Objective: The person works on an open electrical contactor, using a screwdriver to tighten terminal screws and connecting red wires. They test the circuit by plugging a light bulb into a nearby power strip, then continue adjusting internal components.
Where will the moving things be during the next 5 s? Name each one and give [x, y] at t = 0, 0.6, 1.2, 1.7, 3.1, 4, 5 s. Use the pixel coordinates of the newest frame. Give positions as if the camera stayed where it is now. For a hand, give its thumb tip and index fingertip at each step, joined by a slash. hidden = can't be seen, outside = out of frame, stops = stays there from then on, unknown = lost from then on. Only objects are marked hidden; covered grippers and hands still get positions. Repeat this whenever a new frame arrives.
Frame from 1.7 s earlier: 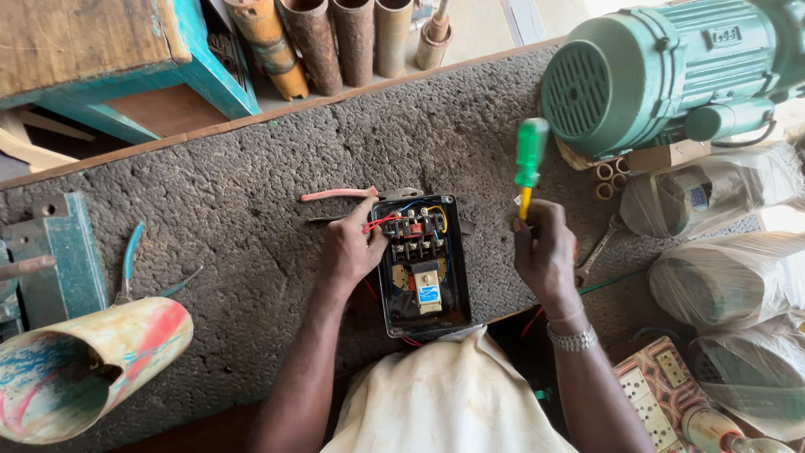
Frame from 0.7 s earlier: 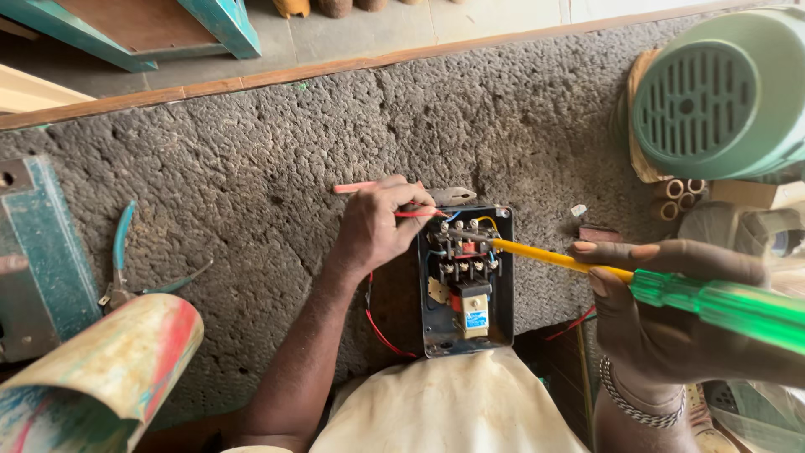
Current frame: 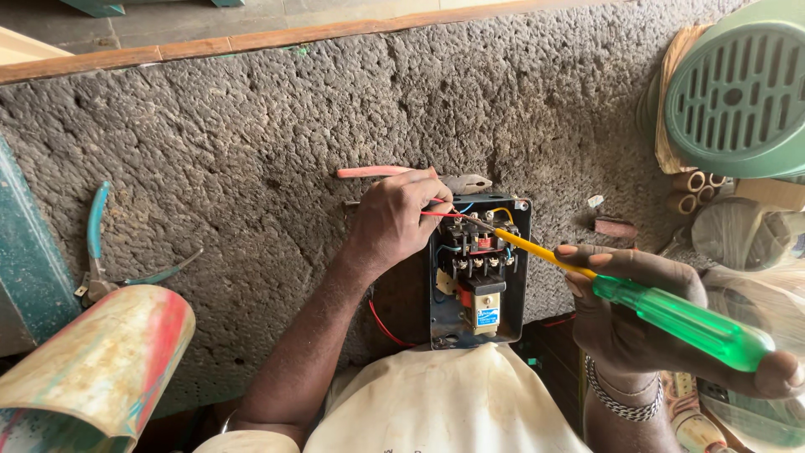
green-handled screwdriver with yellow shaft: [610, 288] [606, 299] [598, 297] [612, 280] [577, 275] [572, 264] [564, 260]
red wires: [372, 305] [370, 307] [368, 311] [368, 313] stops
right hand: [586, 267]/[601, 260] [585, 273]/[591, 268] [576, 272]/[584, 263] [587, 260]/[604, 251] [717, 297]/[621, 247] [697, 290]/[632, 235] [671, 277]/[615, 232]

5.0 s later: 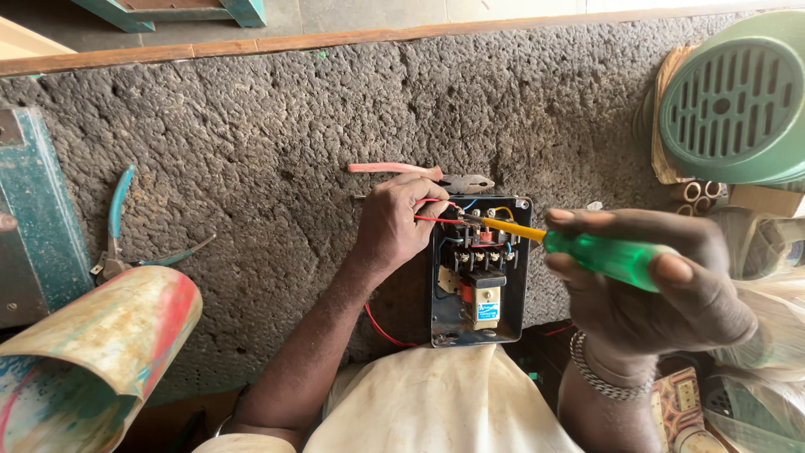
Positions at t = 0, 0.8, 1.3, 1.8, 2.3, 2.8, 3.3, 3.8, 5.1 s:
green-handled screwdriver with yellow shaft: [562, 243] [513, 219] [512, 207] [601, 226] [595, 229] [635, 234] [651, 241] [681, 285] [611, 280]
red wires: [369, 308] [441, 239] [443, 242] [447, 243] [449, 247] [453, 243] [445, 240] [443, 231] [449, 229]
left hand: [443, 202]/[440, 198] [468, 212]/[465, 198] [463, 213]/[459, 204] [448, 224]/[456, 205] [448, 227]/[458, 206] [449, 224]/[458, 205] [456, 219]/[457, 210] [457, 214]/[452, 207] [460, 215]/[460, 208]
right hand: [661, 256]/[610, 216] [482, 216]/[486, 200] [495, 211]/[508, 186] [581, 229]/[609, 212] [568, 229]/[603, 212] [609, 230]/[659, 217] [624, 234]/[683, 219] [716, 318]/[754, 280] [694, 322]/[660, 259]

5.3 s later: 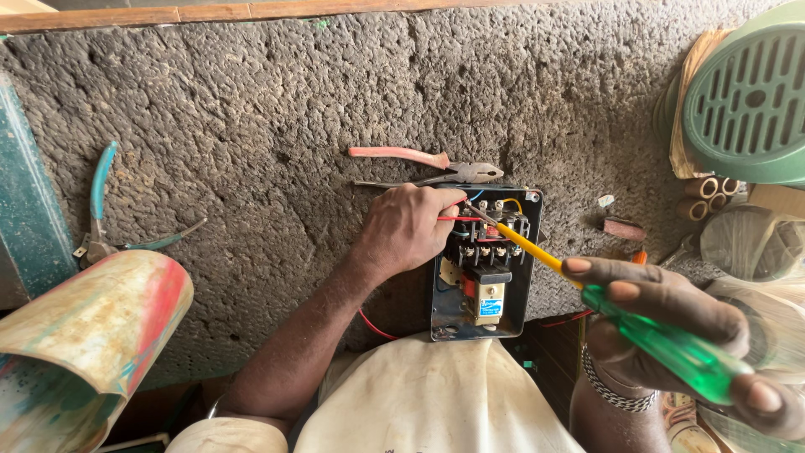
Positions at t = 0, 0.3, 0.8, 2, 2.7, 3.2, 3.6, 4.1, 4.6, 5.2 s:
green-handled screwdriver with yellow shaft: [597, 297] [595, 301] [589, 288] [595, 278] [593, 279] [585, 287] [591, 298] [589, 288] [594, 308] [620, 368]
red wires: [445, 219] [447, 205] [448, 207] [456, 211] [453, 212] [458, 213] [454, 213] [457, 213] [453, 215] [419, 238]
left hand: [452, 207]/[460, 201] [453, 204]/[460, 206] [449, 206]/[460, 205] [441, 210]/[460, 198] [444, 211]/[463, 198] [443, 213]/[463, 197] [446, 214]/[464, 198] [446, 213]/[464, 196] [448, 213]/[466, 196] [513, 302]/[484, 274]
right hand: [681, 359]/[641, 291] [576, 338]/[754, 384] [604, 329]/[667, 296] [702, 324]/[627, 257] [639, 332]/[684, 266] [700, 331]/[661, 302] [614, 310]/[726, 310] [595, 318]/[705, 297] [610, 335]/[739, 337] [570, 329]/[601, 317]

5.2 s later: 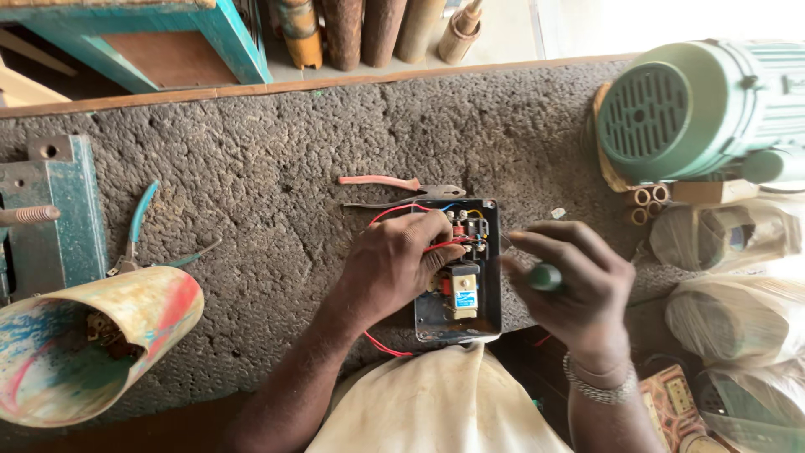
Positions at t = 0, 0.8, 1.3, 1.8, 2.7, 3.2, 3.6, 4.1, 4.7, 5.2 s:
green-handled screwdriver with yellow shaft: [543, 277] [599, 274] [600, 216] [616, 229] [594, 260] [564, 203] [525, 154] [577, 157] [572, 172] [569, 182]
red wires: [387, 214] [454, 212] [387, 214] [378, 215] [403, 270] [400, 271] [398, 276] [408, 256] [414, 252] [400, 280]
left hand: [465, 253]/[441, 239] [567, 255]/[558, 251] [477, 193]/[468, 198] [454, 201]/[453, 206] [451, 189]/[449, 183] [449, 189]/[447, 185] [449, 192]/[445, 189] [446, 193]/[444, 183] [451, 187]/[447, 181] [456, 190]/[445, 194]
right hand: [504, 258]/[520, 238] [571, 258]/[581, 251] [566, 215]/[599, 189] [615, 235]/[650, 225] [627, 245]/[607, 236] [583, 245]/[651, 215] [627, 174]/[604, 160] [555, 167]/[567, 125] [571, 211]/[581, 160] [593, 229]/[632, 173]

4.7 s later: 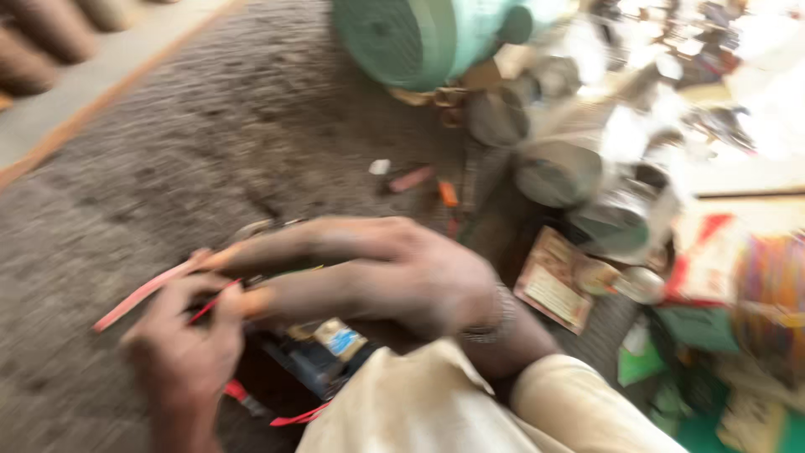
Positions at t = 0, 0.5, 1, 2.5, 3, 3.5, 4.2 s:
green-handled screwdriver with yellow shaft: [294, 303] [315, 280] [356, 267] [350, 289] [362, 279] [408, 276] [382, 303]
red wires: [239, 393] [253, 417] [197, 352] [178, 407] [165, 301] [171, 306] [168, 330]
left hand: [234, 282]/[224, 279] [248, 271]/[239, 284] [267, 260]/[262, 271] [116, 318]/[113, 316] [260, 271]/[256, 269] [263, 275]/[255, 291] [286, 253]/[267, 281]
right hand: [329, 337]/[284, 302] [376, 310]/[359, 265] [436, 246]/[396, 226] [374, 301]/[415, 264] [382, 294]/[423, 250] [492, 268]/[415, 257] [471, 331]/[416, 288]

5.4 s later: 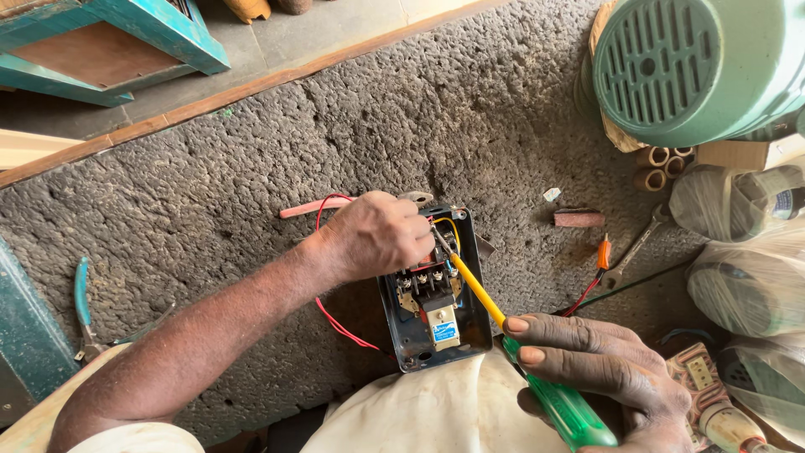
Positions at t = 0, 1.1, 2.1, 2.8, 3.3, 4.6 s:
green-handled screwdriver with yellow shaft: [513, 342] [536, 321] [555, 281] [545, 277] [520, 294] [476, 320]
red wires: [318, 224] [316, 240] [327, 224] [328, 229] [322, 238] [322, 309]
left hand: [420, 238]/[403, 246] [409, 219]/[402, 228] [413, 210]/[407, 223] [413, 209]/[405, 219] [419, 242]/[416, 240] [417, 235]/[418, 232]
right hand: [540, 426]/[537, 357] [654, 398]/[587, 325] [708, 312]/[613, 273] [677, 300]/[589, 265] [620, 337]/[566, 272] [500, 311]/[604, 380]

